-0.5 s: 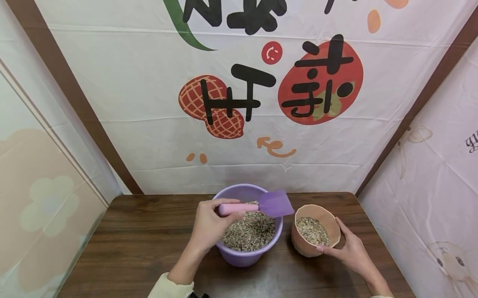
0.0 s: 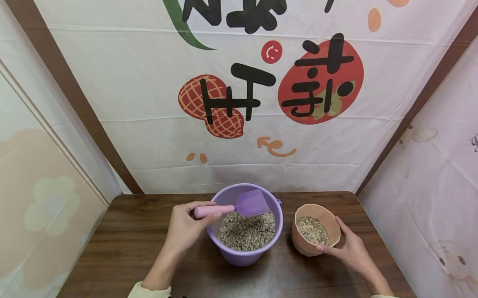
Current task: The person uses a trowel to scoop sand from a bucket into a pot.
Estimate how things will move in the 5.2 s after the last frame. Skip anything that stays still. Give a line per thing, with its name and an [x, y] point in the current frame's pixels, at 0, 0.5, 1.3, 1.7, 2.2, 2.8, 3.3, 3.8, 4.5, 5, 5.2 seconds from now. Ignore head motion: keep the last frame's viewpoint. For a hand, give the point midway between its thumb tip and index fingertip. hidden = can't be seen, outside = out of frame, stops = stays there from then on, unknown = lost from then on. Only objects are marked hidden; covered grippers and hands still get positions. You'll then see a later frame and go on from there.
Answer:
purple trowel with pink handle: [236, 208] [227, 212] [225, 216] [225, 216] [224, 221] [221, 222] [222, 222] [228, 219] [232, 218] [237, 218] [241, 217]
left hand: [209, 209] [201, 213] [199, 215] [199, 217] [200, 219] [200, 220] [208, 219] [211, 215] [213, 215] [217, 215] [218, 214]

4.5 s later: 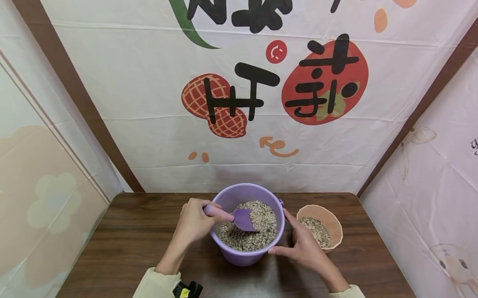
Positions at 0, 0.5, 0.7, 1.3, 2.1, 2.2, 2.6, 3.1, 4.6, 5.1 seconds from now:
purple trowel with pink handle: [234, 218] [239, 218] [243, 218] [246, 217] [243, 217] [243, 216] [240, 215] [238, 215] [238, 216] [262, 213]
left hand: [215, 215] [218, 214] [220, 214] [222, 216] [220, 216] [219, 216] [214, 215] [211, 215] [211, 216] [235, 213]
right hand: [266, 228] [266, 227] [266, 227] [266, 227] [266, 227] [266, 227] [265, 227] [267, 228] [320, 231] [321, 231]

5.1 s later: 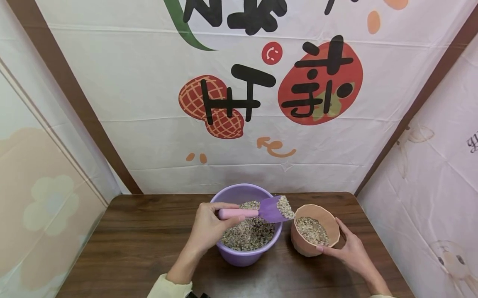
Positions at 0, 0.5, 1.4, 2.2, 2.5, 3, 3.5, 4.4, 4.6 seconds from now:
purple trowel with pink handle: [259, 213] [283, 216] [292, 214] [301, 209] [296, 211] [276, 211] [246, 211] [225, 215] [225, 215]
left hand: [233, 213] [261, 215] [276, 213] [286, 214] [277, 212] [251, 212] [219, 212] [199, 216] [199, 215]
right hand: [318, 230] [318, 230] [318, 230] [318, 230] [318, 230] [318, 230] [318, 230] [317, 225] [303, 223]

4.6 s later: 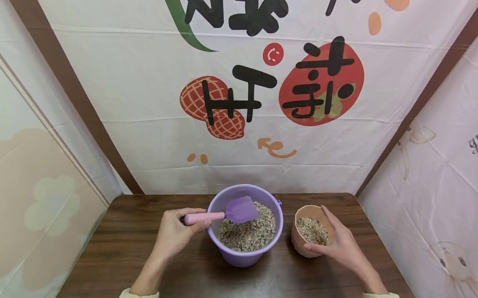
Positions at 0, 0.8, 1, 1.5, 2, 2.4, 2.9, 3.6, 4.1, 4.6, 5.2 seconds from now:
purple trowel with pink handle: [226, 215] [226, 216] [226, 217] [228, 225] [230, 230] [234, 228] [243, 221] [244, 216] [236, 214] stops
left hand: [200, 216] [200, 217] [200, 218] [205, 224] [212, 226] [216, 223] [222, 218] [220, 215] [210, 215] [205, 215] [205, 214]
right hand: [304, 224] [266, 229] [264, 228] [264, 228] [264, 228] [264, 228] [264, 228] [263, 228] [264, 228] [264, 228] [286, 224]

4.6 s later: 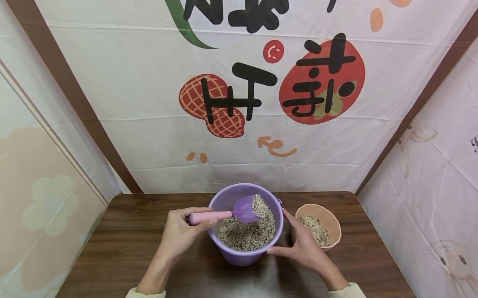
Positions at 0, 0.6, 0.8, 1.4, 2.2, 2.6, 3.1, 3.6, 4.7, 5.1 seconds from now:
purple trowel with pink handle: [232, 214] [234, 213] [234, 212] [247, 211] [294, 217] [304, 220] [309, 223] [311, 227] [284, 215] [257, 210]
left hand: [204, 215] [205, 214] [206, 213] [219, 212] [269, 215] [284, 216] [292, 221] [293, 228] [259, 217] [231, 213]
right hand: [264, 227] [286, 224] [302, 222] [321, 230] stops

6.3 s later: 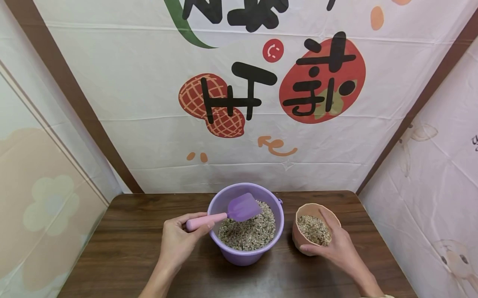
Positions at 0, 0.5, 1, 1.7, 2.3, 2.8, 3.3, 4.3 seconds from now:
purple trowel with pink handle: [227, 215] [227, 216] [227, 219] [224, 222] [227, 225] [233, 222] [237, 218] [244, 214]
left hand: [201, 218] [201, 219] [200, 221] [201, 220] [209, 222] [214, 219] [219, 214] [221, 214]
right hand: [300, 226] [270, 228] [265, 227] stops

